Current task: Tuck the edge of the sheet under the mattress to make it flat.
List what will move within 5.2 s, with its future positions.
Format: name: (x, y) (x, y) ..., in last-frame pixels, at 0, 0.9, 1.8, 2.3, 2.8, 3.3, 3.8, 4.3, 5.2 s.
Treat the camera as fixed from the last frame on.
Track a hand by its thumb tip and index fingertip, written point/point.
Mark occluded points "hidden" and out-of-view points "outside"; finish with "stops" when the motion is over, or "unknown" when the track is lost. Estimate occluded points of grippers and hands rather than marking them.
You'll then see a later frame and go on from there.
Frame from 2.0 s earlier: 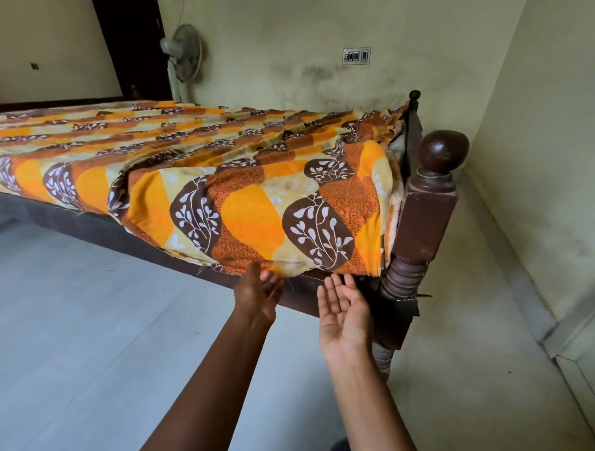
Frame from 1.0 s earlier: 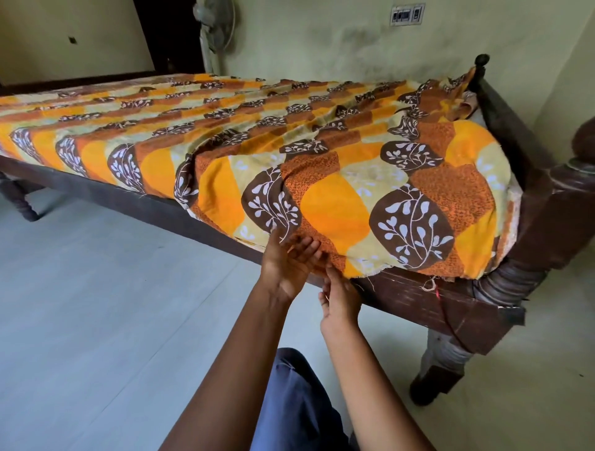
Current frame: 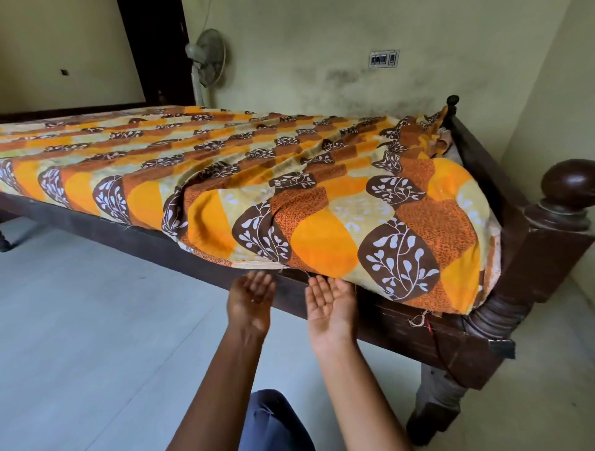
orange and brown patterned bedsheet: (279, 177) (275, 173) (265, 178) (277, 175) (281, 181) (281, 181) (281, 181) (281, 181) (300, 159)
left hand: (245, 275)/(259, 268) (205, 253)/(217, 250) (215, 257)/(247, 257) (249, 233)/(289, 230) (260, 339)/(269, 332) (234, 412)/(232, 413) outside (336, 197)/(342, 214) (455, 177)/(431, 184)
right hand: (329, 276)/(316, 269) (302, 256)/(292, 248) (290, 263)/(278, 254) (320, 277)/(314, 264) (296, 328)/(285, 328) (286, 381)/(286, 381) (380, 380)/(376, 394) (573, 45)/(529, 73) (457, 149)/(434, 156)

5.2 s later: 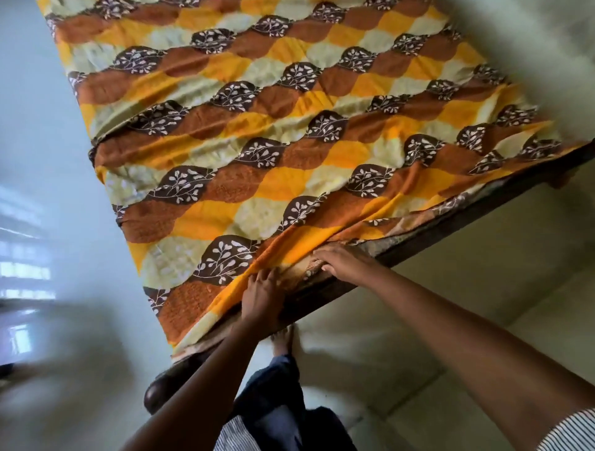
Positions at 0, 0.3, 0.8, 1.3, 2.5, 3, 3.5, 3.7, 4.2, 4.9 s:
orange and brown patterned bedsheet: (279, 126) (301, 135) (310, 139) (307, 140) (284, 168) (280, 170) (280, 164) (279, 168) (276, 174) (307, 136)
left hand: (283, 289)/(279, 272) (283, 297)/(280, 284) (305, 295)/(299, 287) (290, 289)/(279, 280) (253, 322)/(255, 316) unknown
right hand: (325, 267)/(312, 253) (319, 259)/(306, 251) (332, 275)/(310, 258) (331, 276)/(321, 274) (296, 291)/(287, 291) (297, 294)/(292, 296) (294, 305)/(289, 301) (294, 291)/(284, 292) (259, 314)/(259, 316) (338, 256)/(330, 257)

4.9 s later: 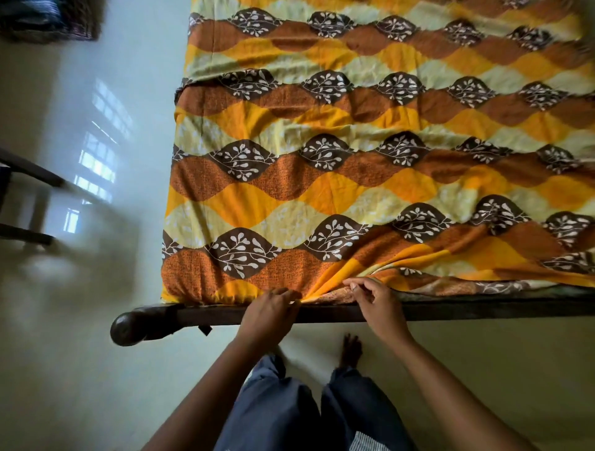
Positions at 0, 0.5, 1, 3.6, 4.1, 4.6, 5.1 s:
orange and brown patterned bedsheet: (381, 149) (427, 164) (470, 168) (411, 174) (423, 158) (445, 144) (501, 151)
left hand: (300, 299)/(303, 290) (413, 276)/(415, 266) (432, 296)/(429, 284) unknown
right hand: (353, 284)/(345, 281) (453, 284)/(450, 270) (488, 313)/(477, 289) (382, 299)/(371, 299) (405, 292)/(399, 294) (560, 303)/(547, 288) outside

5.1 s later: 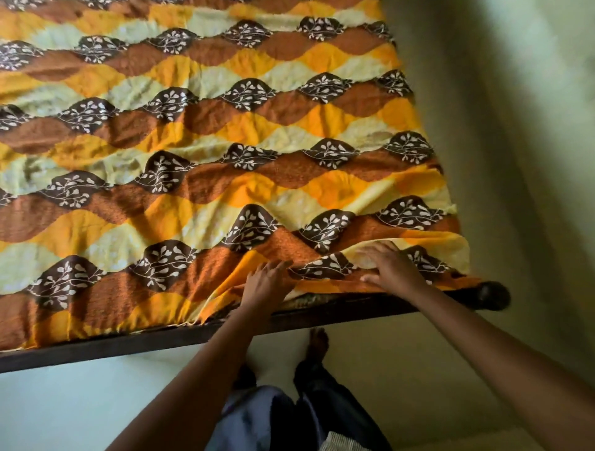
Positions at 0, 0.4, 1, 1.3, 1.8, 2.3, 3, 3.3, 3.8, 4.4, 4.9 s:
orange and brown patterned bedsheet: (214, 158) (251, 167) (261, 178) (257, 185) (250, 186) (247, 189) (245, 188) (239, 182) (250, 184) (315, 177) (371, 138)
left hand: (297, 277)/(293, 253) (342, 287)/(340, 275) (313, 305)/(315, 288) (280, 306)/(283, 304) (281, 301)/(274, 294) (265, 320)/(271, 315) (290, 290)/(279, 294) (279, 307)/(274, 312) (328, 290)/(333, 283) (445, 253)/(436, 247) (475, 207)/(458, 196)
right hand: (362, 277)/(357, 248) (404, 283)/(389, 273) (370, 296)/(362, 289) (351, 295)/(348, 286) (314, 293)/(303, 277) (319, 294)/(314, 297) (310, 303)/(307, 300) (313, 292)/(315, 298) (397, 287)/(393, 272) (449, 223)/(450, 228) (493, 217)/(485, 221)

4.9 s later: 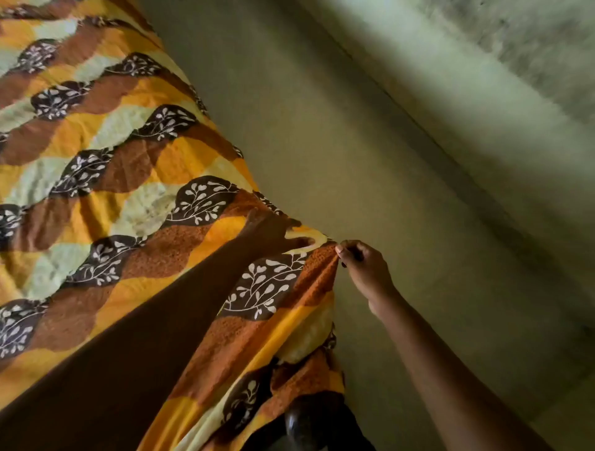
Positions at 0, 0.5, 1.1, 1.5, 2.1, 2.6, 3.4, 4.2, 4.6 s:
orange and brown patterned bedsheet: (139, 214) (185, 203) (201, 219) (191, 224) (51, 284) (12, 335) (10, 350) outside (15, 212)
left hand: (310, 240)/(298, 225) (336, 245)/(324, 226) (363, 262)/(360, 253) (341, 269)/(340, 263) (204, 404)/(206, 385) (200, 450)/(198, 432) (188, 433)/(211, 416) outside/(186, 445) outside
right hand: (336, 245)/(334, 250) (322, 300)/(328, 299) (392, 290)/(387, 285) (358, 300)/(353, 296) (231, 384)/(219, 371) (245, 419)/(235, 426) (226, 418)/(251, 406) (230, 424)/(240, 419) outside/(234, 425)

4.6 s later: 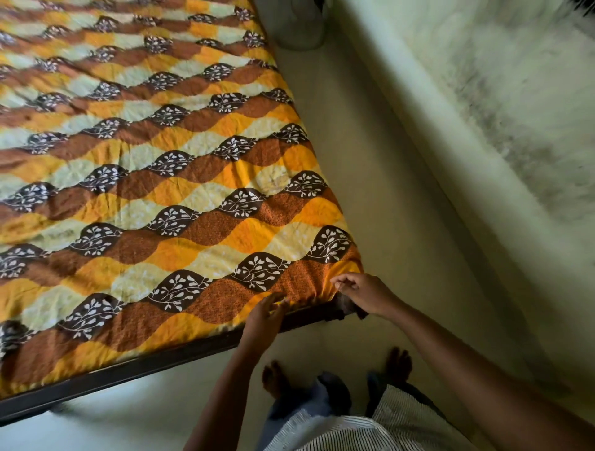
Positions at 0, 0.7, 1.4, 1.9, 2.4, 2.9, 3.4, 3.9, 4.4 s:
orange and brown patterned bedsheet: (158, 177) (158, 177) (158, 177) (158, 177) (164, 218) (151, 200) (154, 188) (162, 192) (168, 186)
left hand: (287, 301)/(289, 292) (420, 243)/(410, 242) (421, 217)/(410, 222) (358, 235)/(349, 237) (350, 229)/(338, 241) (338, 207)/(330, 210) (335, 202)/(331, 207) (348, 221)/(328, 228) (348, 241)/(341, 243)
right hand: (336, 283)/(330, 279) (455, 221)/(442, 224) (412, 176)/(404, 186) (344, 210)/(338, 217) (341, 212)/(335, 215) (320, 183)/(312, 189) (322, 173)/(320, 180) (338, 207)/(330, 211) (343, 223)/(341, 224)

